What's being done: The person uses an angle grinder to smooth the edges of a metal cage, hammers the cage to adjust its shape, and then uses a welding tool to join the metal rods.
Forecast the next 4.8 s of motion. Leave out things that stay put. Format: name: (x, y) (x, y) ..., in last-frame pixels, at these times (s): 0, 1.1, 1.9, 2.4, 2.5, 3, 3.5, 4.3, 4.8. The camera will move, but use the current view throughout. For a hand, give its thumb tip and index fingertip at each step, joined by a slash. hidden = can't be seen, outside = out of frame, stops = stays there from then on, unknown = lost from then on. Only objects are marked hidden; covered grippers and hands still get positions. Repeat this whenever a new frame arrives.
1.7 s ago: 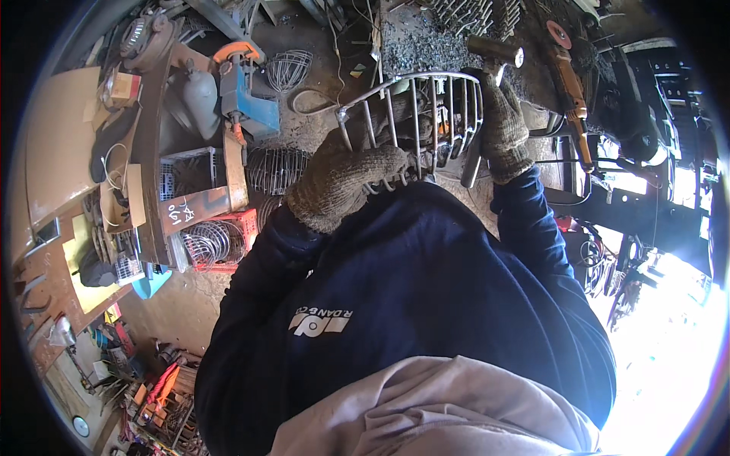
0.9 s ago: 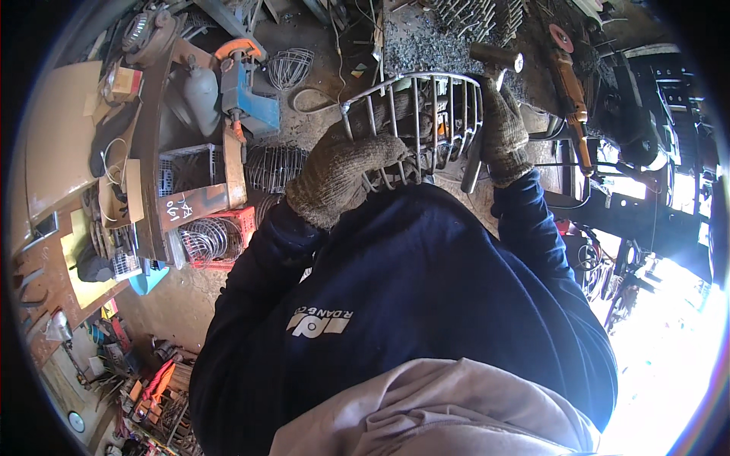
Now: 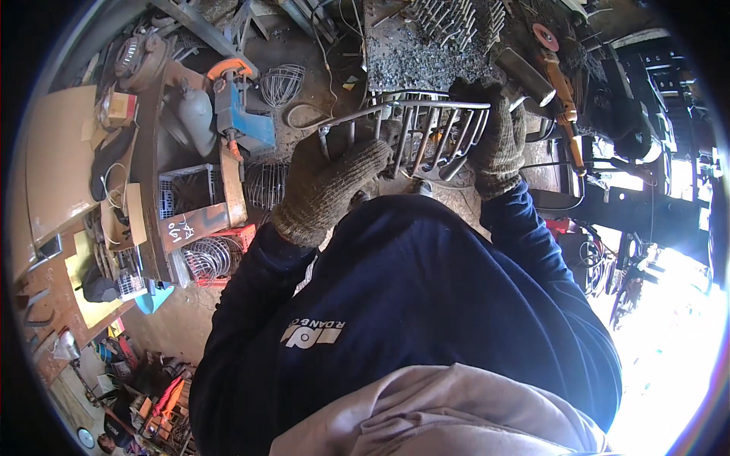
curved metal rod cage: (411, 135) (360, 82) (338, 51) (341, 60) (343, 56) (353, 57) (359, 62) (394, 107) (395, 118)
steel hammer with metal handle: (519, 96) (488, 97) (406, 87) (474, 97) (501, 78) (434, 84) (508, 89) (499, 101) (509, 97)
left hand: (378, 153)/(377, 136) (329, 112)/(332, 98) (315, 104)/(300, 88) (289, 90)/(302, 74) (297, 86)/(305, 71) (335, 104)/(327, 84) (321, 96)/(319, 73) (338, 112)/(334, 85) (353, 136)/(335, 101)
right hand: (497, 95)/(478, 89) (463, 134)/(433, 100) (426, 109)/(389, 120) (479, 130)/(423, 117) (515, 105)/(443, 96) (458, 114)/(413, 104) (510, 112)/(449, 108) (493, 118)/(465, 117) (494, 108)/(475, 99)

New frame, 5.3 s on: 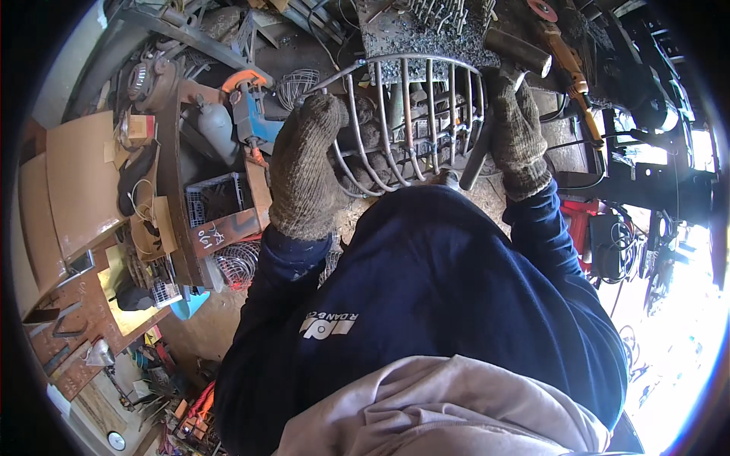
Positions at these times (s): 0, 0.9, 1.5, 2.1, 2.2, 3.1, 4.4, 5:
curved metal rod cage: (405, 120) (409, 124) (410, 119) (361, 73) (345, 69) (356, 83) (321, 42) (336, 41)
steel hammer with metal handle: (513, 73) (501, 74) (494, 70) (497, 87) (459, 99) (505, 71) (523, 54) (482, 30)
left hand: (350, 127)/(336, 100) (373, 120)/(378, 96) (372, 123)/(373, 87) (358, 118)/(344, 108) (353, 114)/(336, 93) (310, 119)/(303, 107) (296, 68)/(301, 55) (308, 81)/(309, 42)
right hand: (496, 86)/(485, 68) (486, 79)/(473, 81) (469, 88)/(473, 74) (475, 109)/(461, 76) (439, 125)/(431, 90) (483, 88)/(476, 68) (479, 69)/(470, 56) (458, 57)/(434, 89)

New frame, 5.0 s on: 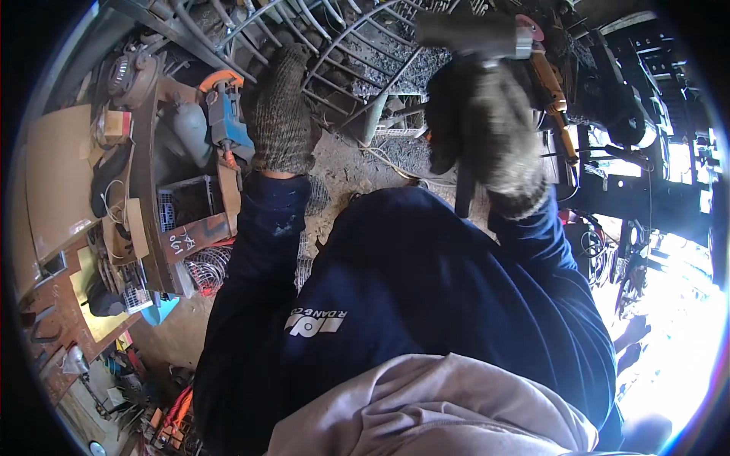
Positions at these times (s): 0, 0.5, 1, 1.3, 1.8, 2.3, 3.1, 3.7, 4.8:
curved metal rod cage: (325, 48) (327, 40) (356, 40) (341, 41) (348, 53) (338, 43) (401, 67) (422, 101) (427, 136)
steel hammer with metal handle: (479, 52) (415, 86) (457, 70) (485, 64) (441, 90) (464, 108) (547, 97) (540, 87) (506, 85)
left hand: (292, 87)/(298, 47) (295, 83)/(290, 43) (315, 76)/(320, 48) (300, 72)/(303, 39) (306, 82)/(316, 48) (296, 58)/(299, 37) (308, 79)/(332, 57) (352, 110)/(386, 122) (397, 151)/(407, 123)
right hand: (452, 79)/(421, 107) (431, 85)/(417, 103) (460, 80)/(433, 106) (475, 85)/(447, 92) (446, 99)/(422, 116) (458, 125)/(441, 126) (510, 110)/(510, 87) (524, 88)/(516, 70) (490, 109)/(480, 82)

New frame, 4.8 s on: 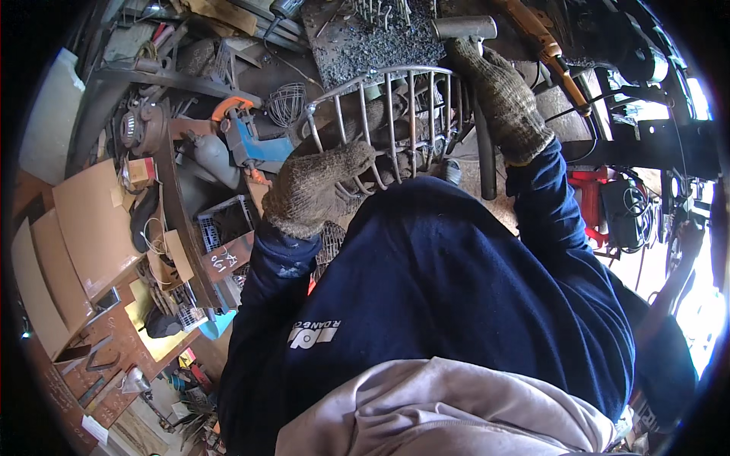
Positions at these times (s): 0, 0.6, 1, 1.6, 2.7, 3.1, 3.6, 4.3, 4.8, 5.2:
curved metal rod cage: (394, 123) (395, 118) (402, 116) (373, 104) (377, 125) (382, 126) (351, 118) (322, 90) (328, 90) (346, 98)
steel hammer with metal handle: (471, 43) (470, 46) (472, 45) (463, 40) (412, 36) (411, 35) (412, 91) (464, 58) (466, 42) (497, 64)
left hand: (354, 148)/(365, 117) (382, 150)/(377, 129) (392, 146)/(387, 124) (330, 133)/(318, 121) (352, 150)/(327, 145) (360, 154)/(341, 143) (357, 151)/(338, 138) (320, 127)/(307, 110) (318, 133)/(287, 106) (313, 148)/(278, 130)
right hand: (461, 74)/(442, 49) (458, 59)/(448, 59) (457, 74)/(443, 52) (448, 64)/(434, 45) (379, 80)/(388, 48) (382, 73)/(389, 41) (398, 117)/(401, 92) (430, 111)/(422, 64) (443, 72)/(422, 53) (476, 70)/(462, 69)

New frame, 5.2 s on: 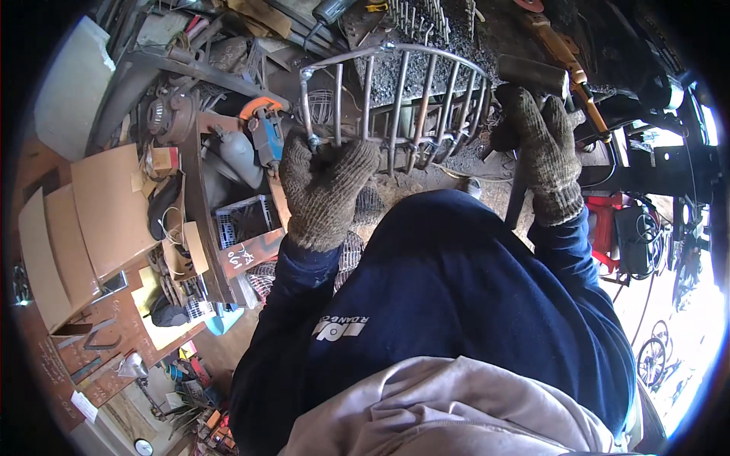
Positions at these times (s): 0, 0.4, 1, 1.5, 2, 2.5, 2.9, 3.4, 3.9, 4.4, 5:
curved metal rod cage: (397, 108) (402, 108) (370, 96) (342, 90) (379, 94) (387, 95) (386, 103) (387, 123) (386, 130) (386, 137) (373, 138)
steel hammer with metal handle: (532, 89) (527, 96) (474, 103) (439, 112) (528, 76) (510, 91) (496, 98) (495, 64) (468, 57) (510, 69) (510, 69)
left hand: (361, 152)/(328, 131) (367, 154)/(334, 131) (394, 139)/(373, 131) (356, 121)/(333, 124) (352, 135)/(328, 123) (358, 129)/(331, 122) (358, 133)/(331, 130) (363, 146)/(346, 141) (372, 157)/(346, 137) (367, 158)/(346, 135) (351, 138)/(338, 108)
right hand: (513, 93)/(499, 90) (510, 104)/(501, 97) (462, 128)/(448, 93) (434, 125)/(430, 97) (511, 83)/(500, 68) (502, 98)/(490, 91) (483, 102)/(481, 109) (497, 72)/(488, 54) (475, 65)/(473, 48) (440, 136)/(428, 116) (433, 148)/(419, 136)

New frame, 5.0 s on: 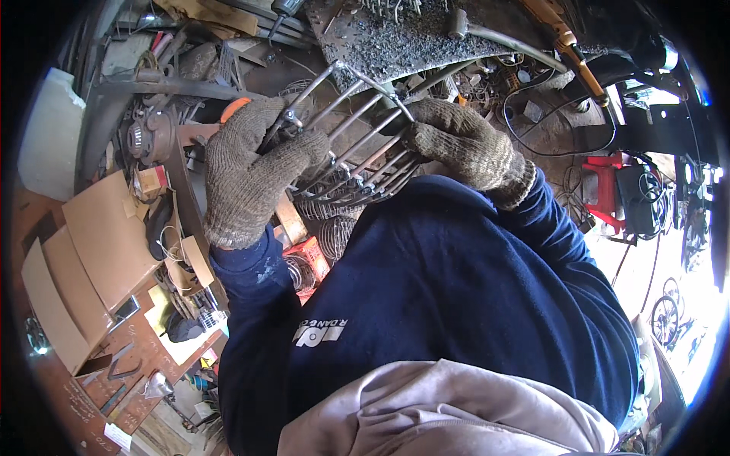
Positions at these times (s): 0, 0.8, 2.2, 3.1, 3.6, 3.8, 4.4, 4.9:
curved metal rod cage: (348, 137) (391, 44) (398, 27) (417, 22) (423, 14) (431, 9) (427, 21) (418, 17)
steel hammer with metal handle: (493, 36) (493, 36) (493, 36) (493, 36) (493, 36) (493, 36) (495, 23) outside
left hand: (322, 143)/(304, 111) (296, 22)/(286, 16) (420, 9)/outside (434, 1)/outside outside outside (448, 17)/outside (447, 16)/outside
right hand: (415, 138)/(400, 124) (504, 54)/(454, 53) (418, 86)/(418, 78) (428, 73)/(417, 82) (473, 71)/(465, 60) (500, 55)/(503, 31) (507, 51)/(509, 44) (526, 10)/(528, 2)

